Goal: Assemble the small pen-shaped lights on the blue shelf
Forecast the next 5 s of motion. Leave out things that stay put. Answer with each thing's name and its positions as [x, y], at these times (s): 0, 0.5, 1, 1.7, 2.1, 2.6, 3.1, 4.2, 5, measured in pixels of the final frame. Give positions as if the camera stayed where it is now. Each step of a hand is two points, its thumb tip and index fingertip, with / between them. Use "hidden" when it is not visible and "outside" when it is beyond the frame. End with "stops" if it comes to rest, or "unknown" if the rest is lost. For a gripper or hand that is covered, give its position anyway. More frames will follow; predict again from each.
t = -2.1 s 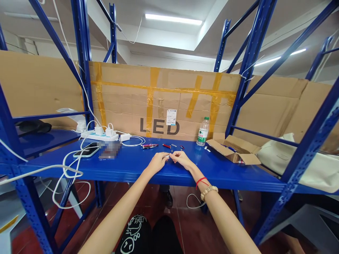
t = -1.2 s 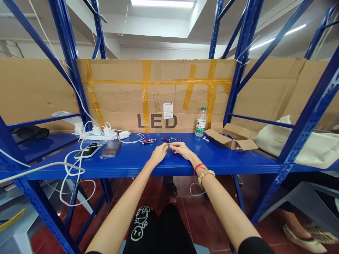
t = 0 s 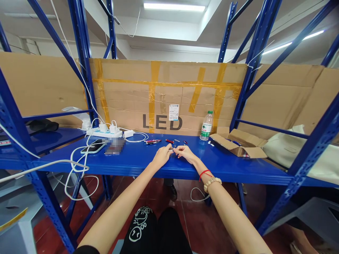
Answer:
gray pen light barrel: [172, 149] [172, 146] [172, 146] [172, 146] [172, 147] [172, 147] [169, 136] stops
left hand: [172, 151]/[173, 152] [173, 149]/[174, 148] [171, 147]/[172, 147] [172, 147]/[173, 147] [172, 148]/[173, 149] [172, 147]/[173, 150] [169, 137]/[170, 138] stops
right hand: [172, 150]/[176, 153] [173, 146]/[176, 151] [173, 147]/[172, 145] [173, 148]/[173, 146] [173, 149]/[172, 147] [172, 147]/[171, 147] [169, 136]/[169, 136] [171, 137]/[171, 137] [171, 138]/[171, 139]

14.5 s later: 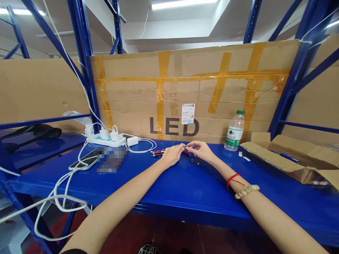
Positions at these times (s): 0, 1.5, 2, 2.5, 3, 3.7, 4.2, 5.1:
gray pen light barrel: [184, 147] [184, 147] [184, 149] [184, 150] [184, 148] [184, 148] [183, 150] [179, 161]
left hand: [184, 148]/[186, 148] [184, 149]/[187, 149] [185, 150]/[186, 152] [184, 152]/[184, 153] [185, 150]/[185, 150] [184, 150]/[184, 150] [183, 150]/[183, 151] [180, 166]/[180, 164]
right hand: [185, 148]/[186, 148] [185, 148]/[186, 148] [186, 150]/[187, 151] [184, 151]/[187, 153] [184, 148]/[188, 152] [182, 147]/[187, 152] [184, 149]/[188, 155] [195, 169]/[200, 179]

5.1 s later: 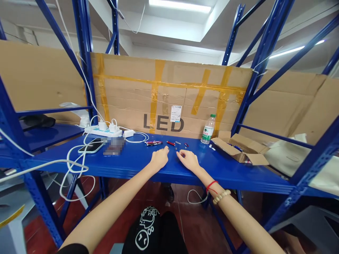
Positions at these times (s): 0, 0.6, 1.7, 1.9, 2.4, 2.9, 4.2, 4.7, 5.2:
gray pen light barrel: [167, 148] [167, 152] [170, 137] [172, 137] stops
left hand: [168, 151]/[168, 151] [168, 153]/[167, 153] [169, 138]/[169, 139] [172, 138]/[172, 139] stops
right hand: [178, 152]/[181, 159] [177, 154]/[179, 159] [171, 137]/[170, 139] [173, 138]/[173, 138] [172, 139]/[172, 138] [172, 138]/[172, 138] [173, 141]/[176, 142] stops

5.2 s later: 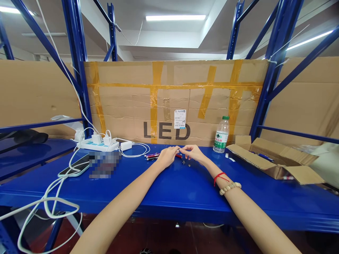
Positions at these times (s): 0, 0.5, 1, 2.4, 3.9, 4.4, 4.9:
gray pen light barrel: [179, 149] [178, 150] [178, 151] [177, 151] [175, 149] [173, 161] [177, 164]
small silver pen insert: hidden hidden hidden hidden [184, 154] [184, 154] [176, 153]
left hand: [178, 151]/[180, 150] [178, 152]/[179, 153] [178, 152]/[179, 154] [178, 152]/[179, 155] [177, 151]/[176, 150] [172, 151]/[172, 152] [174, 155]/[172, 155]
right hand: [179, 150]/[181, 153] [178, 151]/[181, 154] [178, 152]/[181, 155] [178, 152]/[180, 155] [187, 157]/[185, 155] [186, 156]/[185, 156] [177, 155]/[175, 155]

